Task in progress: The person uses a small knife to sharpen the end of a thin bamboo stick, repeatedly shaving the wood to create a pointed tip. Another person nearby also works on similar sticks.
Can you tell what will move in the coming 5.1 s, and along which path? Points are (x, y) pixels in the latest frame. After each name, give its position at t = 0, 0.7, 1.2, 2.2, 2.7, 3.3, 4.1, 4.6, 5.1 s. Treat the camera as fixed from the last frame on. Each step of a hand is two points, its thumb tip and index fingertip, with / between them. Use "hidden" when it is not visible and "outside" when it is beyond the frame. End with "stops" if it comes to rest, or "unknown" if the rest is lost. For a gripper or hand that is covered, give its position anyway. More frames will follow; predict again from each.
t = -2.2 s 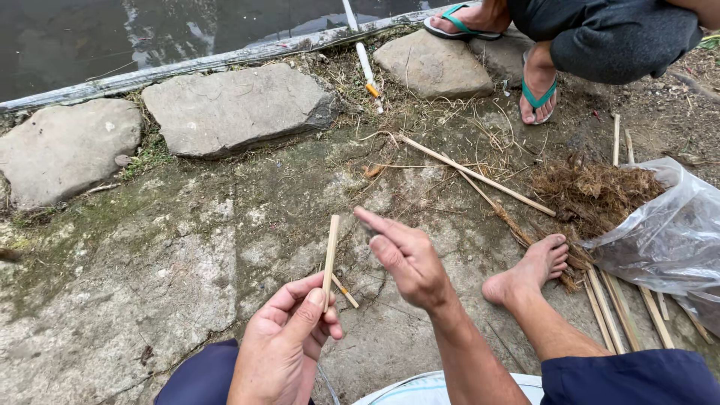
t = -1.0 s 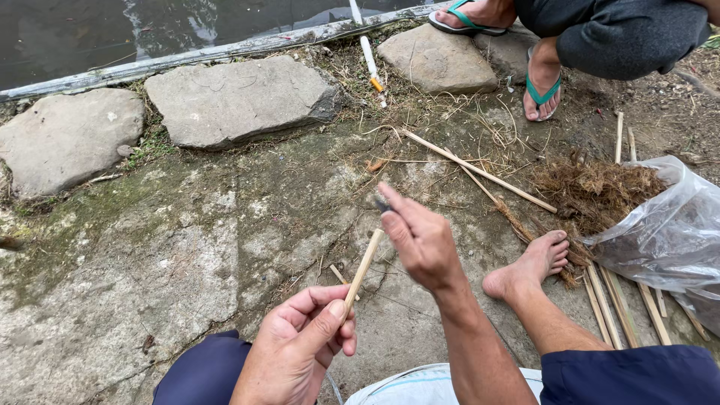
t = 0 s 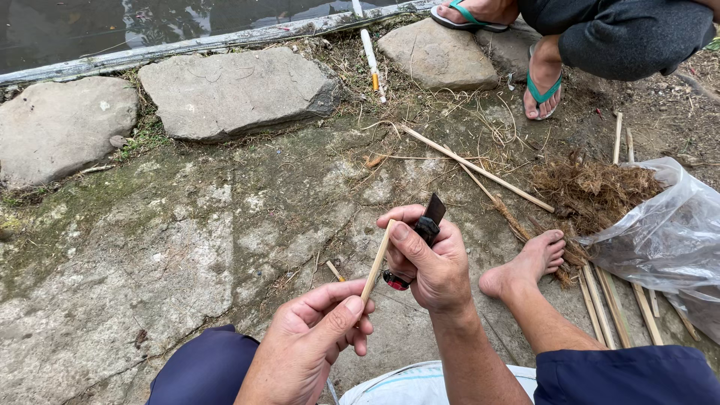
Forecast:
short bamboo stick: (377, 263) (331, 240) (332, 244) (349, 264) (363, 267) (356, 267) (332, 219) (323, 202) (300, 191)
black utility knife with red end: (419, 239) (355, 269) (350, 279) (422, 204) (414, 240) (405, 241) (402, 225) (368, 232) (377, 232)
left hand: (352, 303)/(370, 287) (323, 281)/(337, 264) (325, 283)/(334, 262) (335, 297)/(346, 284) (350, 301)/(360, 290) (346, 283)/(346, 276) (334, 219)/(337, 221) (332, 212)/(336, 202) (309, 200)/(317, 188)
right hand: (400, 231)/(385, 223) (348, 286)/(344, 236) (343, 296)/(336, 257) (416, 207)/(408, 184) (381, 242)/(374, 223) (379, 234)/(369, 240) (383, 210)/(367, 213) (355, 212)/(346, 217) (376, 197)/(364, 215)

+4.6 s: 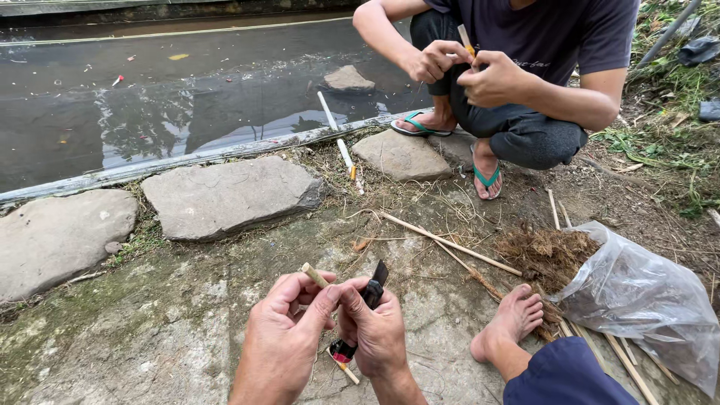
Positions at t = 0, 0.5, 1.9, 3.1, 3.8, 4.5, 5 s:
short bamboo stick: (322, 282) (302, 275) (357, 306) (331, 293) (326, 301) (370, 303) (381, 307)
black utility knife with red end: (364, 306) (373, 304) (403, 298) (350, 301) (393, 272) (339, 251) (332, 249)
left hand: (333, 290)/(335, 281) (312, 282)/(316, 270) (338, 333)/(352, 321) (322, 330)/(331, 317) (319, 329)/(320, 325) (356, 330)/(359, 321) (365, 333)/(370, 323)
right hand: (350, 289)/(341, 294) (368, 272)/(359, 290) (384, 282)/(373, 259) (341, 307)/(339, 277) (404, 252)/(392, 236) (343, 220)/(329, 218) (338, 210)/(325, 214)

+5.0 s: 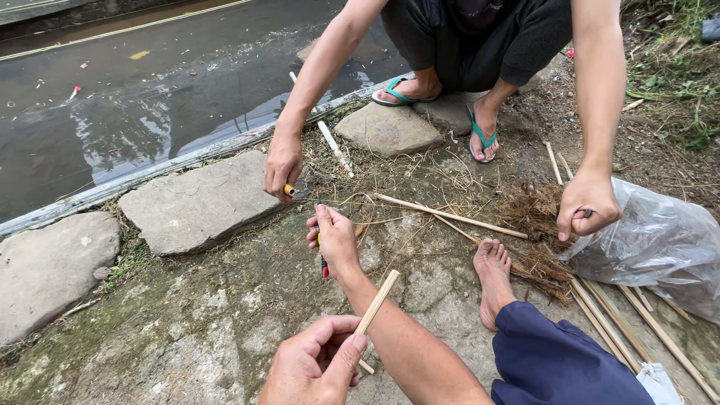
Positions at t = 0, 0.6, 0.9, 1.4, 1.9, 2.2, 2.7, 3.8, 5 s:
short bamboo stick: (375, 307) (376, 309) (375, 306) (371, 312) (355, 300) (336, 290) (340, 302) (347, 321) (344, 305)
black utility knife with red end: (322, 247) (332, 260) (338, 249) (308, 287) (279, 326) (335, 299) (366, 298) (389, 307) (471, 101)
left hand: (360, 339)/(366, 325) (365, 336)/(365, 325) (365, 335)/(365, 322) (360, 340)/(362, 326) (343, 331)/(348, 318) (326, 318)/(335, 311) (331, 328)/(333, 327) (346, 342)/(347, 355) (343, 325)/(345, 324)
right hand: (321, 207)/(309, 212) (330, 226)/(319, 235) (335, 206)/(327, 218) (441, 240)/(454, 225) (481, 255)/(494, 229) (343, 272)/(315, 274) (347, 293)/(335, 285) (374, 299)/(353, 297) (473, 104)/(480, 92)

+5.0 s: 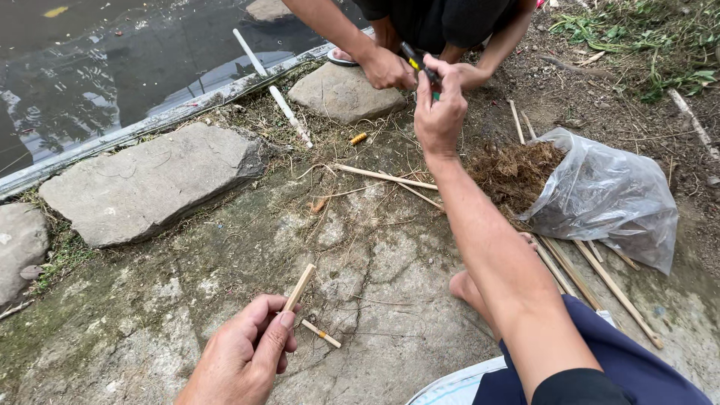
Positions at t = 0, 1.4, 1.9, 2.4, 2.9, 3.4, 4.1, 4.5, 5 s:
short bamboo stick: (296, 295) (311, 283) (341, 305) (339, 294) (318, 290) (324, 295) (320, 298) (317, 296) (343, 318)
black utility knife with red end: (423, 70) (367, 343) (386, 282) (391, 263) (354, 302) (354, 304) (381, 223) (352, 302) (384, 227)
left hand: (295, 315)/(299, 313) (309, 300)/(313, 304) (339, 318)/(337, 316) (335, 315)/(350, 313) (315, 310)/(336, 316) (323, 317)/(341, 322) (319, 317)/(337, 329) (314, 310)/(333, 327) (336, 328)/(354, 353)
right hand: (425, 73)/(431, 60) (369, 355)/(344, 332) (366, 307)/(365, 295) (378, 282)/(352, 241) (352, 326)/(332, 265) (351, 328)/(333, 275) (372, 237)/(368, 196) (352, 327)/(335, 270) (377, 241)/(369, 203)

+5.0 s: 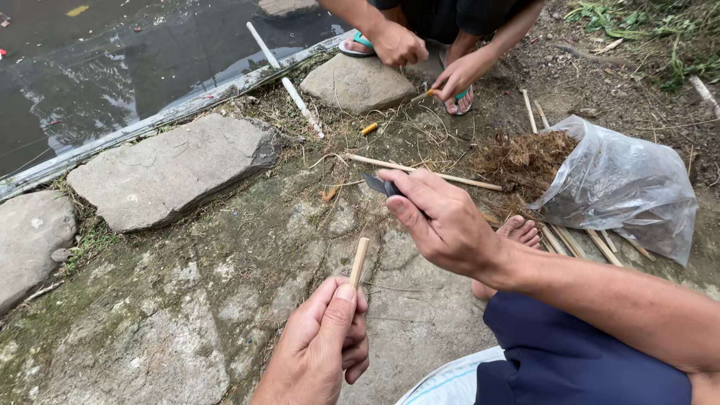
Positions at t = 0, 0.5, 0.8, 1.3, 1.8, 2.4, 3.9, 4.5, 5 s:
short bamboo stick: (356, 276) (343, 262) (352, 271) (348, 270) (347, 270) (360, 284) (360, 281) (361, 283) (364, 297)
black utility knife with red end: (396, 191) (373, 256) (397, 206) (380, 220) (372, 260) (421, 244) (392, 286) (392, 289) (397, 243)
left hand: (350, 284)/(365, 307) (337, 274)/(352, 299) (347, 283)/(360, 309) (338, 278)/(354, 311) (336, 280)/(353, 310) (345, 281)/(351, 323) (361, 293)/(372, 277) (363, 296)/(371, 279) (367, 300)/(369, 292)
right hand: (389, 203)/(382, 169) (371, 275)/(360, 231) (396, 220)/(384, 185) (378, 237)/(366, 205) (372, 278)/(360, 231) (385, 273)/(367, 237) (391, 307)/(365, 254) (395, 306)/(363, 260) (400, 254)/(373, 213)

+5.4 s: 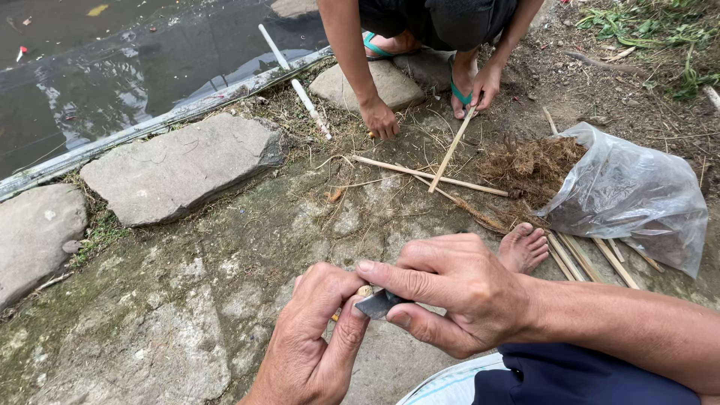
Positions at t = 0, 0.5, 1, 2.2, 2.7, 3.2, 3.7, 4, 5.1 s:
short bamboo stick: (363, 294) (381, 309) (364, 287) (362, 284) (364, 288) (360, 282) (363, 290) (365, 284) (363, 283)
black utility knife with red end: (394, 298) (395, 226) (394, 293) (390, 294) (391, 293) (401, 265) (388, 296) (422, 244) (393, 284)
left hand: (365, 303)/(370, 288) (384, 313)/(382, 306) (368, 300)/(371, 279) (361, 296)/(371, 280) (364, 300)/(369, 292) (360, 291)/(364, 295) (364, 302)/(370, 292) (371, 294)/(372, 284) (366, 299)/(366, 285)
right hand: (392, 318)/(365, 261) (395, 240)/(376, 197) (392, 313)/(366, 257) (391, 314)/(363, 257) (392, 314)/(363, 257) (403, 278)/(374, 232) (391, 309)/(363, 256) (411, 258)/(387, 212) (383, 313)/(357, 245)

